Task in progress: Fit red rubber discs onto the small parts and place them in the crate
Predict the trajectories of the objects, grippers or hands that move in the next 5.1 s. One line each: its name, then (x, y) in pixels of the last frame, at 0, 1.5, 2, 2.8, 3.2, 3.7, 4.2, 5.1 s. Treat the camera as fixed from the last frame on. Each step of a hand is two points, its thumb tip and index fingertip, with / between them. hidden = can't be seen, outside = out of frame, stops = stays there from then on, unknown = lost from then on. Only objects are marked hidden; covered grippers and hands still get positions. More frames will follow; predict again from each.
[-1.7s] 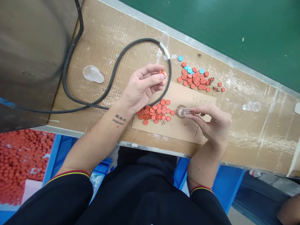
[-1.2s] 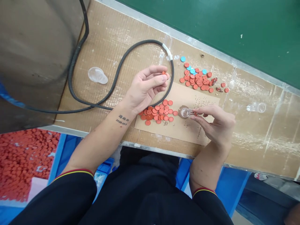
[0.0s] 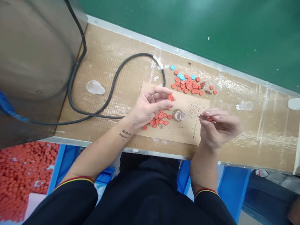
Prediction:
red rubber disc: (171, 98) (184, 117) (184, 116) (184, 116) (184, 116) (183, 116) (185, 116) (189, 118)
small red and metal part: (206, 117) (199, 117) (211, 118) (192, 118) (191, 118) (190, 119) (190, 118) (196, 123)
left hand: (177, 104)/(170, 95) (189, 125)/(180, 117) (188, 123)/(179, 116) (188, 122)/(180, 117) (190, 122)/(181, 118) (188, 123)/(179, 118) (189, 125)/(185, 118) (188, 129)/(188, 121)
right hand: (199, 120)/(210, 119) (197, 121)/(202, 117) (214, 121)/(211, 118) (187, 120)/(195, 119) (186, 119)/(191, 120) (184, 120)/(194, 123) (184, 120)/(191, 123) (188, 125)/(197, 124)

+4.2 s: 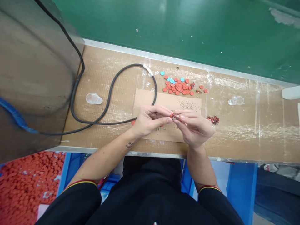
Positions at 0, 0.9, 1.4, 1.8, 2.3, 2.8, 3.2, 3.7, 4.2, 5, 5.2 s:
red rubber disc: (172, 116) (175, 117) (176, 117) (175, 115) (185, 115) (206, 156) (211, 166) (207, 161) (206, 159) hidden hidden
small red and metal part: (177, 117) (182, 120) (182, 119) (180, 117) (190, 117) (208, 159) (212, 169) (208, 164) (207, 162) hidden hidden
red rubber disc: hidden hidden hidden hidden hidden hidden hidden (159, 111) (158, 112) (155, 101) (154, 99)
small red and metal part: hidden hidden hidden hidden hidden hidden hidden hidden hidden (211, 129) (203, 122)
left hand: (175, 123)/(171, 117) (175, 127)/(175, 120) (175, 126)/(175, 119) (172, 126)/(175, 117) (167, 120)/(169, 112) (157, 112)/(158, 106) (161, 112)/(156, 109) (160, 113)/(156, 110) (161, 114)/(155, 111) (161, 101)/(152, 95) (159, 101)/(150, 95)
right hand: (173, 119)/(177, 121) (176, 123)/(182, 121) (175, 121)/(182, 119) (176, 117)/(180, 119) (185, 117)/(193, 117) unknown

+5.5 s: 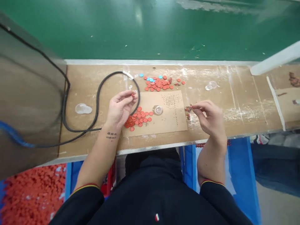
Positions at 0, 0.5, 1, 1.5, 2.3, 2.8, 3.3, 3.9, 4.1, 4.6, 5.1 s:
red rubber disc: (134, 96) (128, 91) (127, 93) (132, 94) (132, 95) (132, 95) (149, 109) (154, 110) stops
small red and metal part: (190, 108) (159, 105) (158, 107) (158, 108) (158, 108) (161, 105) (167, 105) (161, 108) (157, 109) (157, 110) (155, 110)
left hand: (135, 99)/(131, 94) (130, 92)/(126, 91) (131, 94)/(127, 91) (132, 92)/(131, 91) (132, 93)/(129, 93) (134, 95)/(131, 93) (151, 113)/(151, 108) (155, 115)/(155, 109) stops
right hand: (192, 109)/(188, 107) (162, 106)/(158, 105) (162, 107)/(158, 107) (161, 107)/(158, 108) (160, 108)/(157, 109) (165, 106)/(161, 106) (170, 106)/(170, 104) (166, 109)/(164, 107) (163, 111)/(161, 108) (160, 112)/(159, 109) (159, 112)/(156, 109)

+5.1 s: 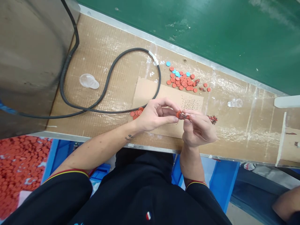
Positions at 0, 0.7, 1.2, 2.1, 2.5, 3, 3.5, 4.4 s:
red rubber disc: (179, 114) (179, 115) (180, 116) (180, 115) (182, 116) (185, 116) stops
small red and metal part: (185, 116) (184, 116) (186, 116) (185, 117) (189, 119) stops
left hand: (181, 122)/(178, 113) (181, 122)/(178, 114) (182, 123)/(181, 115) (182, 125)/(179, 117) (180, 130)/(180, 120) (179, 129)/(182, 119) (178, 127)/(184, 119) (177, 126)/(185, 117)
right hand: (185, 119)/(188, 116) (184, 119)/(189, 118) (185, 119)/(190, 117) (184, 120)/(192, 119) (186, 120)/(193, 121) (186, 121)/(192, 123) (187, 122)/(194, 124) (187, 119)/(196, 120)

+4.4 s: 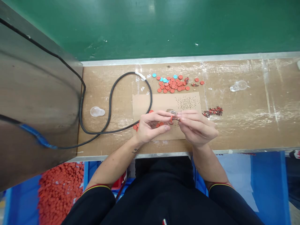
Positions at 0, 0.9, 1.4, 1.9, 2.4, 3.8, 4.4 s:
red rubber disc: (172, 118) (174, 117) (174, 118) (189, 115) hidden (222, 155) (227, 156)
small red and metal part: (177, 118) (179, 118) (179, 120) (195, 116) hidden (224, 158) (228, 160)
left hand: (170, 129)/(171, 120) (171, 130)/(172, 120) (172, 132)/(172, 120) (156, 116)/(156, 106) (163, 119)/(163, 116) unknown
right hand: (177, 121)/(178, 121) (177, 122)/(178, 119) (177, 124)/(178, 120) (188, 119)/(193, 118) unknown

